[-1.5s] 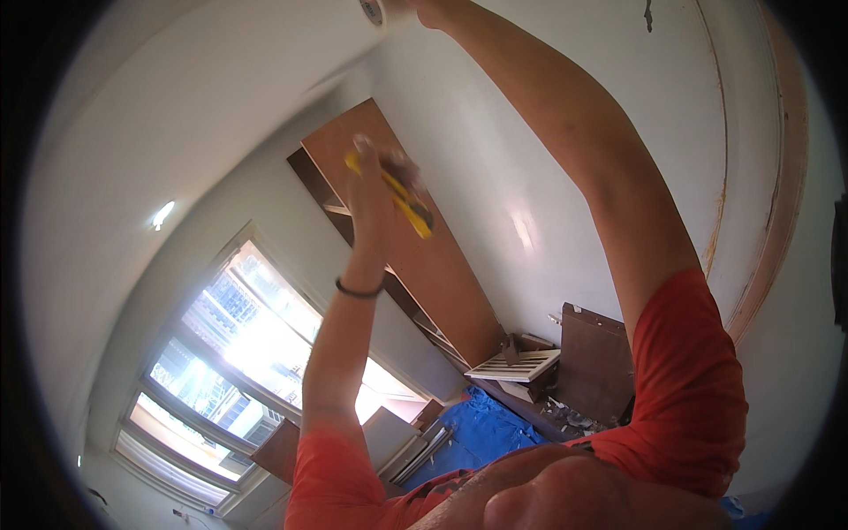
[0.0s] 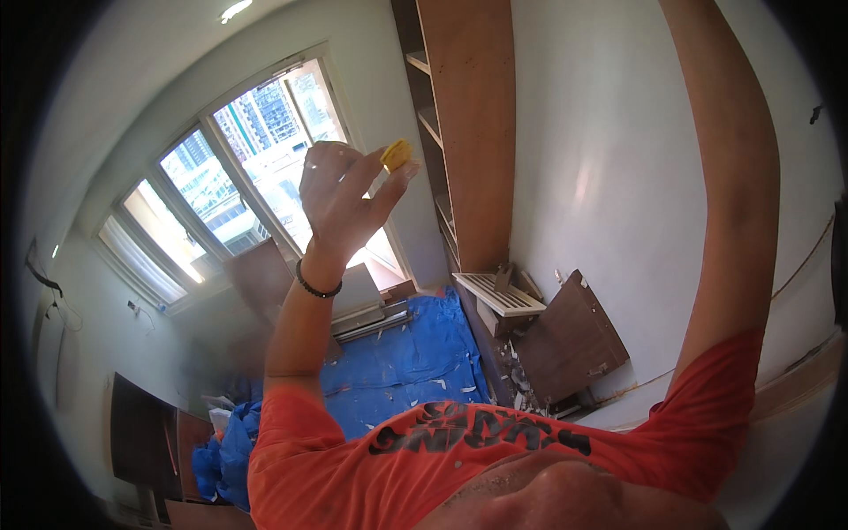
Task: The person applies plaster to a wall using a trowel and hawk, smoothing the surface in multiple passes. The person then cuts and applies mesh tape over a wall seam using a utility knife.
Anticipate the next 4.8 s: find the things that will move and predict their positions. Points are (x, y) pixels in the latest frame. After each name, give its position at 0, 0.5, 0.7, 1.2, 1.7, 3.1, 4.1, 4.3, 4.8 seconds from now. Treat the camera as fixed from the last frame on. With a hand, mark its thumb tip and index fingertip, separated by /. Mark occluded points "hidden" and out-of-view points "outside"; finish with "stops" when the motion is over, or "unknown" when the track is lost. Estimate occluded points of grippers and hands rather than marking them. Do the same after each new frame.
yellow utility knife: (395, 156) (443, 284) (401, 108) (433, 61) outside hidden hidden hidden hidden
left hand: (393, 165)/(381, 156) (440, 273)/(445, 269) (412, 114)/(411, 81) (450, 83)/(449, 73) outside unknown

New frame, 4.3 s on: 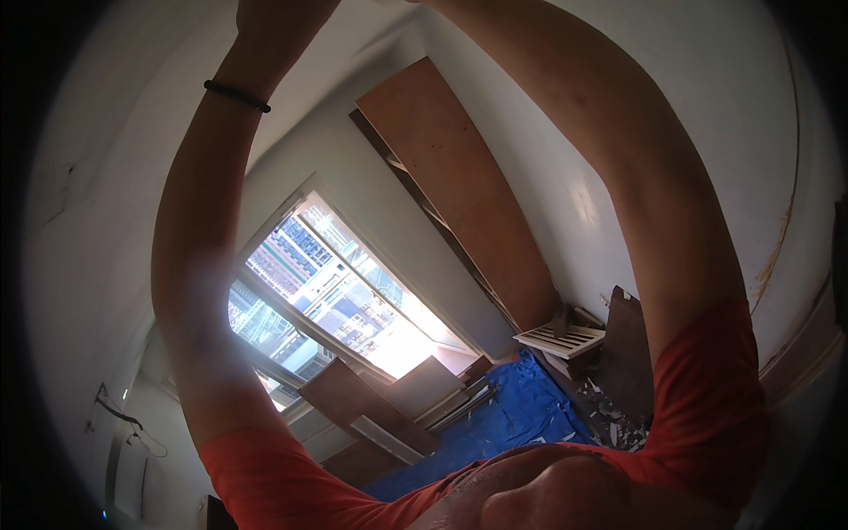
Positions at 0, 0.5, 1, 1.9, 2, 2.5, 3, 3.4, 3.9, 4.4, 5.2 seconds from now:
yellow utility knife: hidden hidden hidden outside (479, 124) (574, 403) (575, 418) hidden hidden hidden hidden
roll of white mesh tape: hidden hidden (408, 0) (494, 172) (520, 255) (600, 434) (615, 387) hidden hidden hidden hidden
left hand: outside outside (301, 6)/outside (399, 13)/outside (444, 137)/(458, 105) (578, 415)/(584, 410) (584, 388)/(595, 399) unknown
right hand: outside outside outside (483, 148)/(488, 145) (517, 244)/(522, 236) (599, 437)/(607, 431) (642, 446)/(662, 431) unknown

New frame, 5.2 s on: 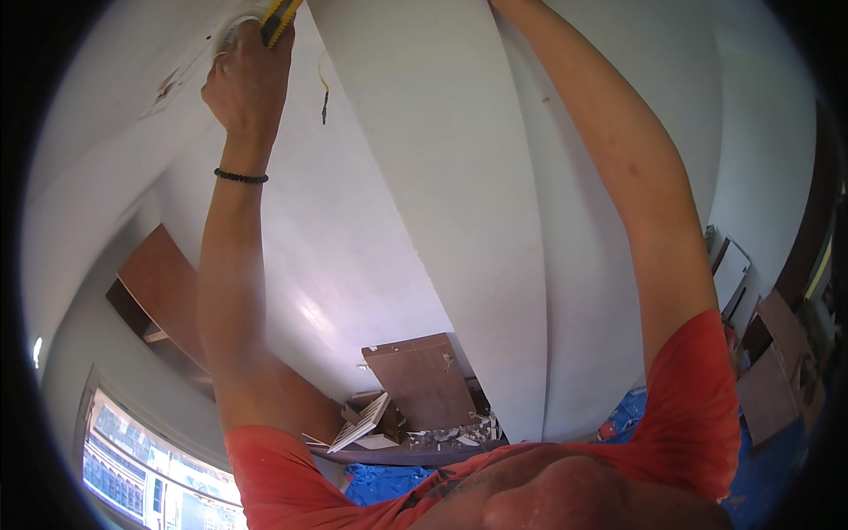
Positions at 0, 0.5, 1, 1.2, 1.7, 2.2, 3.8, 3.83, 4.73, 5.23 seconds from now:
yellow utility knife: (280, 17) (263, 265) (341, 375) (349, 362) (334, 334) (397, 168) (499, 445) (496, 444) (442, 416) (418, 420)
roll of white mesh tape: (241, 33) (299, 234) (366, 347) (377, 326) (466, 279) (593, 19) (559, 298) (558, 303) (517, 376) (480, 383)
left hand: (289, 23)/(257, 49) (293, 254)/(283, 253) (358, 377)/(349, 365) (362, 365)/(358, 354) (351, 343)/(372, 320) (413, 202)/(389, 152) (491, 420)/(504, 406) (493, 426)/(504, 410) (433, 428)/(433, 431) (408, 431)/(398, 425)
right hand: outside (430, 268)/(447, 210) (365, 373)/(361, 343) (373, 359)/(369, 329) (430, 327)/(435, 294) (505, 44)/(528, 15) (551, 306)/(547, 281) (546, 313)/(546, 289) (514, 384)/(522, 366) (474, 400)/(486, 372)

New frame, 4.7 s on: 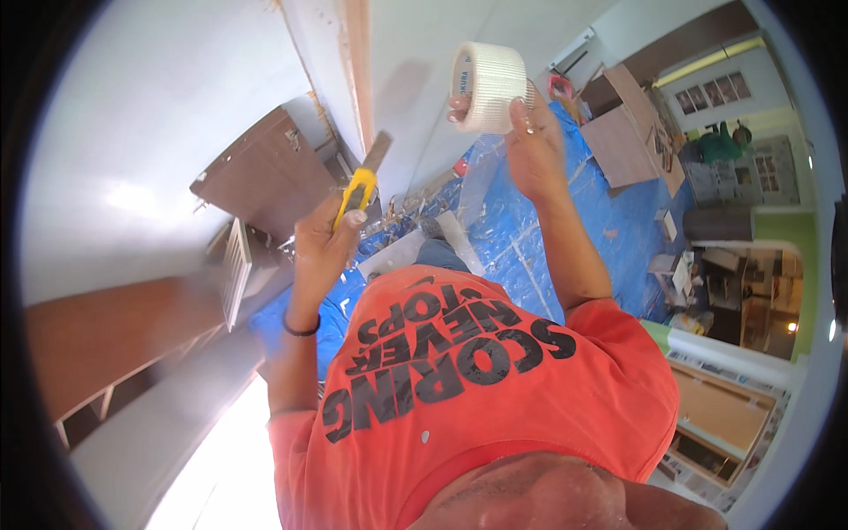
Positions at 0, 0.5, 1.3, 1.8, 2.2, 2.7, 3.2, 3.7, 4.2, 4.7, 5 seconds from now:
yellow utility knife: (360, 189) (365, 206) (360, 195) (371, 198) (284, 246) (265, 247) (288, 179) (285, 161) (326, 173) outside outside
roll of white mesh tape: (488, 89) (437, 110) (403, 148) (399, 160) (430, 182) (282, 234) (300, 171) (293, 148) stops
cut strip of mesh tape: hidden hidden hidden hidden hidden (385, 220) (503, 191) (513, 167) (394, 178) outside outside
left hand: (359, 212)/(357, 217) (363, 233)/(332, 235) (348, 224)/(334, 218) (352, 216)/(341, 233) (303, 249)/(311, 249) (286, 239)/(292, 242) (300, 167)/(301, 172) (298, 151)/(299, 151) (369, 179)/(357, 174) outside outside
right hand: (510, 96)/(490, 74) (476, 127)/(452, 87) (423, 189)/(410, 133) (427, 189)/(403, 141) (450, 210)/(427, 175) (393, 229)/(372, 205) (498, 200)/(502, 198) (515, 175)/(509, 156) (417, 169)/(364, 140) outside outside

